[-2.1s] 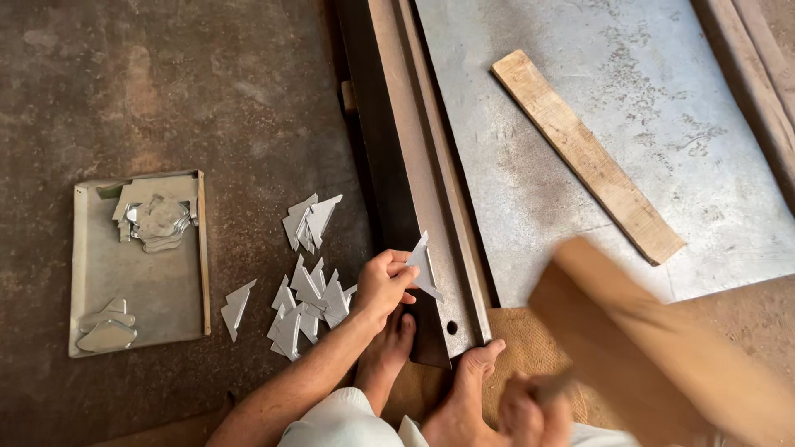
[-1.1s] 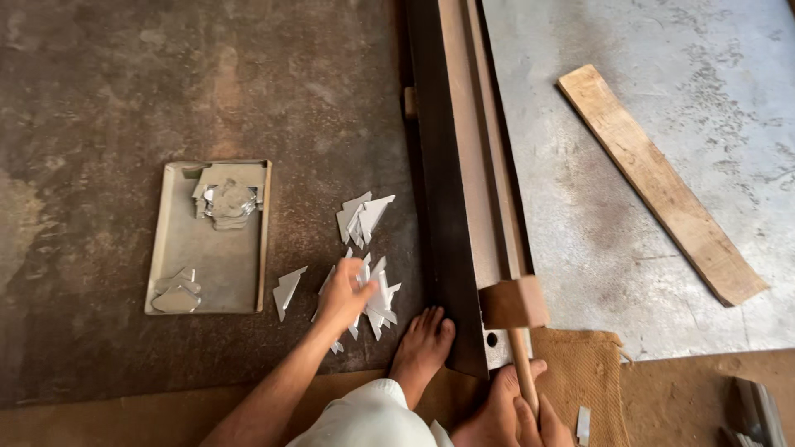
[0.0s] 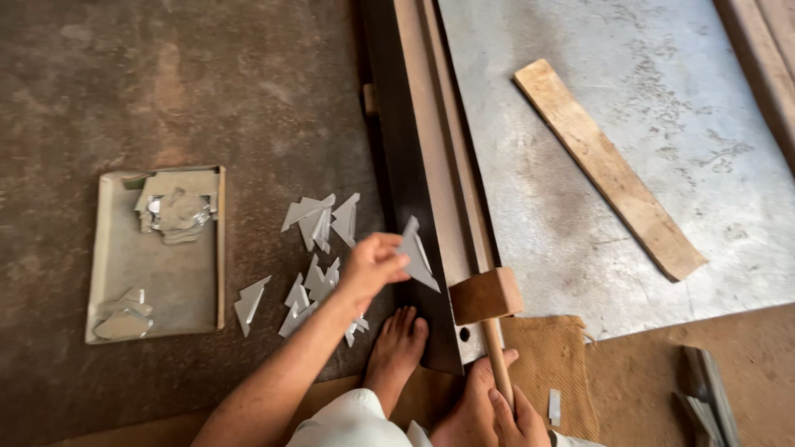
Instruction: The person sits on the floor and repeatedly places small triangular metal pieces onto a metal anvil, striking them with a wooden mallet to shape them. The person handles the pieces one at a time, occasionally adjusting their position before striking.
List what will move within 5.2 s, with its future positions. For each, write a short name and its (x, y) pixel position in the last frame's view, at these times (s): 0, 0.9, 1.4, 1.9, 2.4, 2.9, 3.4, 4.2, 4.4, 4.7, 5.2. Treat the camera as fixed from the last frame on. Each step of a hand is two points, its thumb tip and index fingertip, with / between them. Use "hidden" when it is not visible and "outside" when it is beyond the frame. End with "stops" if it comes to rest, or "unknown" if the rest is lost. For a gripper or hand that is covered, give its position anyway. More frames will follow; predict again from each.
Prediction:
wooden mallet: (487, 303) (476, 279) (501, 290) (486, 294) (486, 301) (486, 303) (673, 382) (507, 287) (484, 290) (484, 312) (479, 308)
triangular metal piece: (416, 255) (439, 275) (365, 290) hidden hidden hidden hidden hidden hidden hidden hidden
triangular metal piece: hidden hidden hidden hidden hidden (402, 258) (436, 282) (438, 280) (435, 282) (342, 299) hidden
triangular metal piece: (347, 220) (347, 220) (347, 220) (347, 220) (347, 220) (347, 220) (347, 220) (347, 220) (347, 220) (347, 220) (376, 236)
left hand: (403, 257)/(400, 239) (432, 276)/(429, 265) (358, 280)/(344, 256) (338, 233)/(318, 198) (342, 243)/(329, 203) (390, 260)/(388, 246) (429, 282)/(425, 271) (431, 282)/(427, 272) (426, 284)/(424, 273) (337, 268)/(325, 258) (374, 233)/(368, 227)
right hand: (494, 392)/(494, 396) (509, 381)/(514, 369) (510, 376)/(512, 371) (493, 382)/(500, 370) (488, 392)/(487, 389) (488, 391)/(485, 397) (529, 420)/(528, 412) (518, 386)/(511, 370) (505, 385)/(499, 379) (492, 400)/(488, 408) (486, 399)/(481, 408)

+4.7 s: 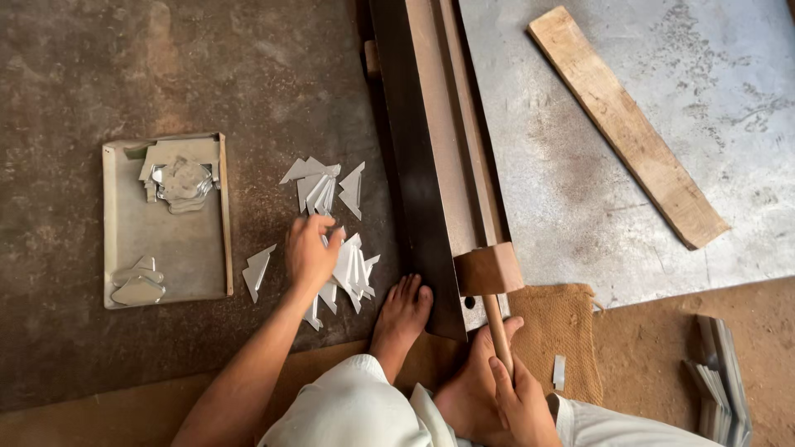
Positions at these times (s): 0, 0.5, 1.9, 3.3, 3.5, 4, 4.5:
wooden mallet: (489, 278) (484, 274) (499, 242) (487, 270) (492, 262) (483, 248) (529, 256)
triangular metal piece: (353, 189) (382, 203) (444, 246) hidden hidden hidden hidden
triangular metal piece: hidden hidden hidden (354, 179) (432, 233) (439, 235) (448, 237)
left hand: (343, 234)/(331, 224) (379, 199)/(373, 193) (435, 247)/(436, 238) (345, 186)/(338, 172) (422, 236)/(420, 227) (432, 240)/(431, 235) (440, 238)/(435, 234)
right hand: (494, 361)/(490, 369) (488, 360)/(483, 369) (516, 349)/(508, 343) (493, 352)/(486, 370) (505, 351)/(496, 367) (511, 344)/(506, 342) (522, 344)/(517, 346)

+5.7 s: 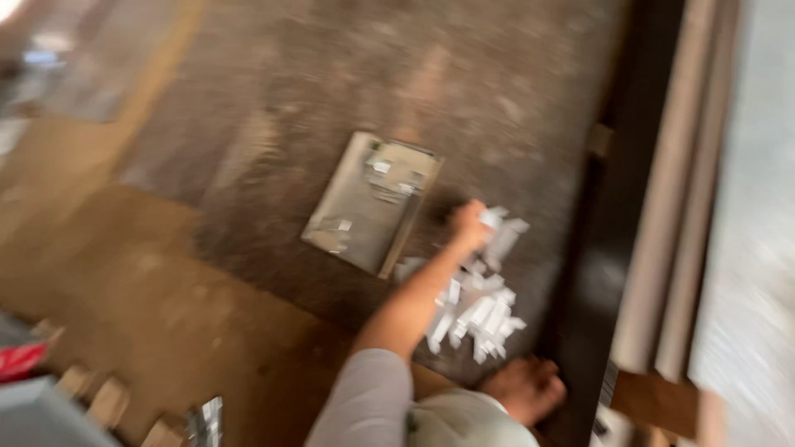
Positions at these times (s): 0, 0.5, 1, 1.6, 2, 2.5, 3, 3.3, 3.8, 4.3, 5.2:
wooden mallet: hidden hidden (647, 416) (685, 417) (676, 401) (670, 393) (657, 421) (657, 417) (652, 420) outside (676, 402)
triangular metal piece: (492, 221) (588, 279) (598, 355) (605, 356) (604, 355) (602, 353) (477, 328) hidden hidden hidden hidden
triangular metal piece: hidden hidden hidden hidden hidden hidden hidden (501, 244) (530, 264) (592, 354) (596, 355)
left hand: (502, 225)/(490, 206) (584, 286)/(584, 269) (587, 351)/(589, 338) (594, 355)/(595, 344) (595, 356)/(593, 349) (589, 358)/(592, 347) (501, 256)/(507, 223) (502, 246)/(498, 229) (527, 265)/(526, 250) (586, 356)/(586, 346) (584, 362)/(583, 350)

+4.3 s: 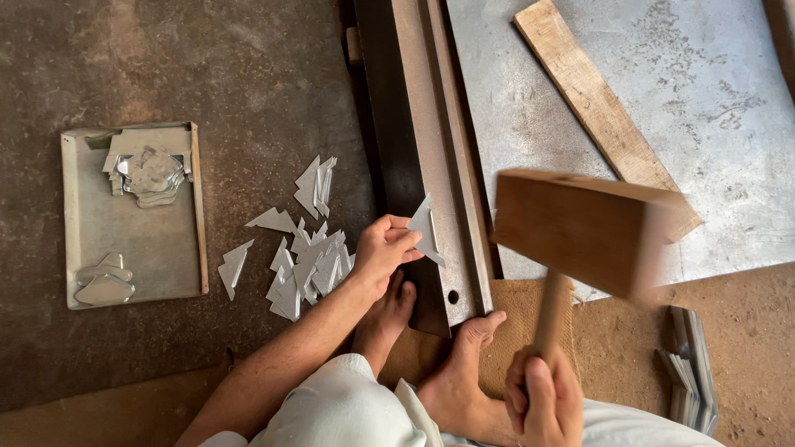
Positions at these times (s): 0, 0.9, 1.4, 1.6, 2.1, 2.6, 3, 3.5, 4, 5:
wooden mallet: (581, 238) (483, 230) (478, 254) (478, 255) (478, 266) (694, 275) (582, 242) (549, 264) (553, 270) (560, 288)
triangular metal piece: (424, 230) (427, 228) (340, 270) hidden hidden hidden hidden hidden hidden hidden
triangular metal piece: hidden hidden (303, 175) (295, 182) (429, 247) (426, 248) (427, 252) (429, 256) (429, 251) (435, 258)
left hand: (416, 234)/(414, 226) (417, 239)/(414, 231) (304, 196)/(285, 168) (302, 189)/(280, 173) (424, 257)/(422, 258) (420, 261)/(423, 259) (419, 267)/(425, 265) (422, 272)/(427, 268) (415, 259)/(412, 256) (426, 257)/(422, 250)
right hand: (537, 363)/(520, 373) (492, 329)/(490, 335) (488, 341)/(481, 345) (488, 342)/(479, 346) (481, 351)/(481, 365) (581, 367)/(556, 356) (537, 336)/(522, 345) (518, 356)/(510, 348) (540, 354)/(532, 380) (529, 373)/(520, 379)

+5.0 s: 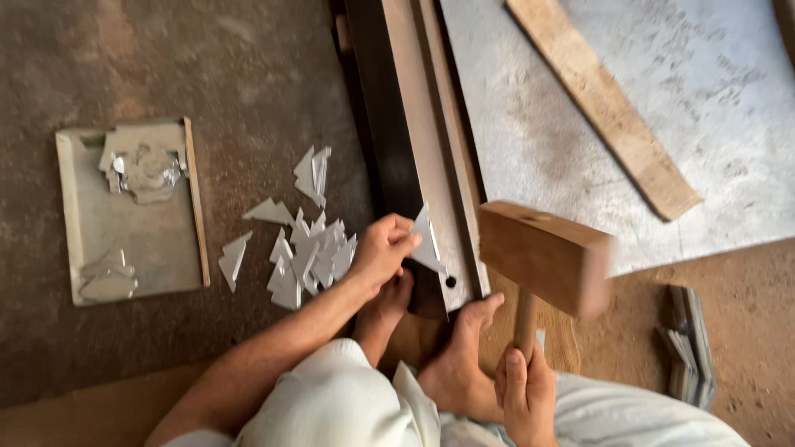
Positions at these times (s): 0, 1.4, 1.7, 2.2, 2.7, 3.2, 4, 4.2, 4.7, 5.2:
wooden mallet: (543, 263) (464, 255) (466, 253) (623, 300) (461, 235) (458, 233) (465, 257) (468, 257) (658, 303) (459, 231)
triangular metal piece: (426, 240) (341, 264) hidden hidden hidden hidden hidden hidden hidden hidden
triangular metal piece: (306, 173) (296, 175) (385, 202) (420, 230) (420, 227) (420, 224) (343, 265) hidden hidden hidden
triangular metal piece: hidden hidden hidden hidden hidden hidden (303, 176) (376, 197) (420, 229) (421, 230)
left hand: (416, 238)/(413, 232) (306, 178)/(285, 162) (372, 204)/(372, 193) (410, 227)/(409, 221) (412, 229)/(411, 221) (412, 228)/(412, 221) (307, 178)/(291, 162) (360, 200)/(358, 188) (409, 230)/(408, 222) (412, 233)/(412, 224)
right hand: (514, 342)/(506, 349) (474, 338)/(482, 349) (472, 336)/(473, 354) (519, 345)/(509, 344) (478, 334)/(483, 340) (473, 325)/(476, 321) (473, 337)/(473, 348) (475, 339)/(476, 358) (546, 386)/(523, 367) (481, 330)/(485, 332)

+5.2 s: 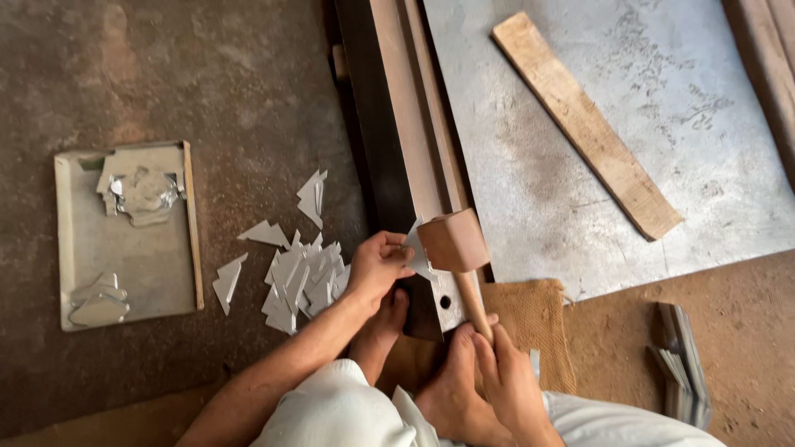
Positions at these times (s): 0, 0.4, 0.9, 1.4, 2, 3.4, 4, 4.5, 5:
wooden mallet: (455, 250) (498, 261) (464, 267) (461, 267) (653, 332) (464, 276) (464, 274) (462, 276) (503, 247)
triangular metal piece: (417, 250) (419, 249) (346, 283) (346, 283) hidden hidden hidden hidden hidden
triangular metal piece: hidden hidden (310, 193) (316, 190) (417, 248) (319, 279) hidden hidden hidden
triangular metal piece: hidden hidden hidden hidden (309, 195) (309, 195) (298, 196) (291, 197) (413, 251)
left hand: (409, 253)/(409, 243) (409, 250)/(407, 243) (300, 227)/(284, 212) (313, 192)/(303, 180) (407, 248)/(405, 242) (301, 232)/(287, 216) (295, 204)/(284, 189) (298, 199)/(280, 185) (406, 252)/(403, 246)
right hand: (479, 347)/(482, 349) (493, 345)/(485, 342) (476, 347)/(477, 367) (469, 348)/(469, 367) (543, 398)/(523, 379) (470, 356)/(470, 363) (469, 356)/(467, 365) (465, 356)/(464, 366) (507, 352)/(500, 366)

